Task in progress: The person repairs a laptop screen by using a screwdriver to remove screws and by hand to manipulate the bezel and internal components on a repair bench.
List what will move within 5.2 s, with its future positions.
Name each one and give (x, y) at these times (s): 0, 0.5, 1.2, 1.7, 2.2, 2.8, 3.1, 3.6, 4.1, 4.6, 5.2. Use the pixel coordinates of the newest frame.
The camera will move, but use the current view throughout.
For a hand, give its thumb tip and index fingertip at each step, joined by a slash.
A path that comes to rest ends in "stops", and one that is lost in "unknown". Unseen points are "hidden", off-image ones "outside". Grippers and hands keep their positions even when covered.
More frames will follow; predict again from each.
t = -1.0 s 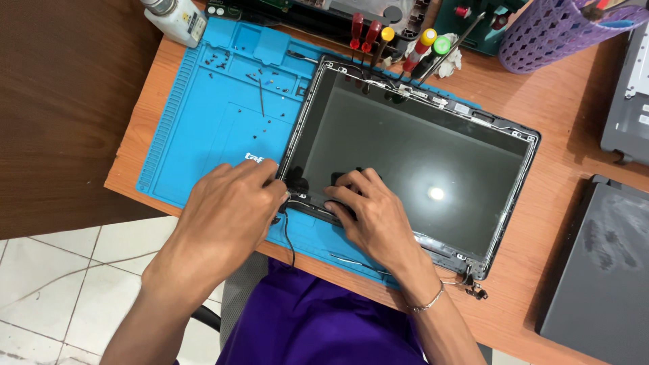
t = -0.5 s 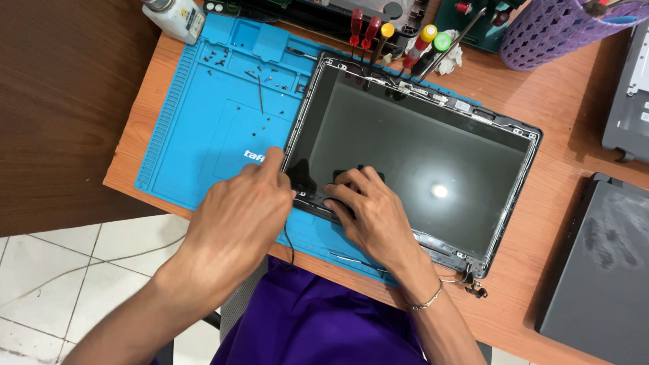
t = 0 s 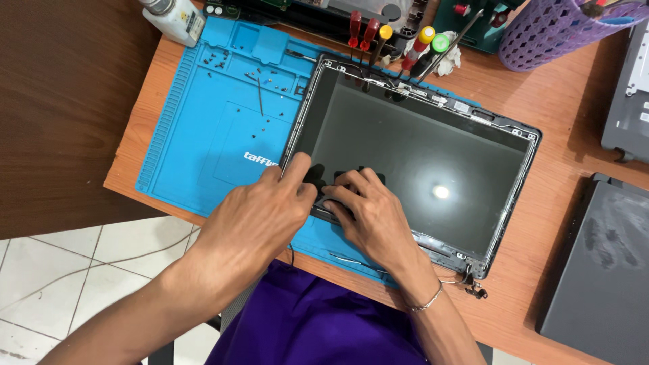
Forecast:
left hand: (271, 208)/(283, 194) (274, 203)/(264, 207) (280, 204)/(274, 208) (276, 200)/(268, 205) (274, 207)/(277, 199) (274, 216)/(284, 203) (265, 210)/(270, 199) (274, 208)/(277, 202) (272, 208)/(278, 199) (270, 209)/(276, 201) (248, 208)/(257, 202)

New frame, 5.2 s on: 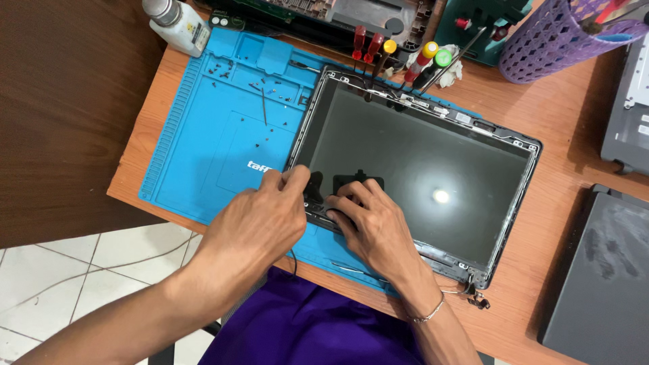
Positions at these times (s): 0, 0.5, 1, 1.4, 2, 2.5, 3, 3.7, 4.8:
lime green screwdriver: hidden hidden (235, 174) (209, 171) (225, 175) stops
left hand: (253, 213)/(261, 207) (263, 213)/(271, 207) (230, 184)/(226, 175) (211, 177)/(203, 173) (250, 199)/(251, 192) (298, 249)/(303, 220) (295, 242)/(303, 220) (315, 183)/(308, 158) (429, 189)/(426, 187)
right hand: (332, 214)/(329, 204) (330, 214)/(330, 203) (333, 217)/(329, 195) (318, 245)/(310, 205) (375, 248)/(378, 243) (504, 314)/(521, 292) (499, 319)/(509, 302) (523, 263)/(563, 231) (617, 268)/(601, 264)

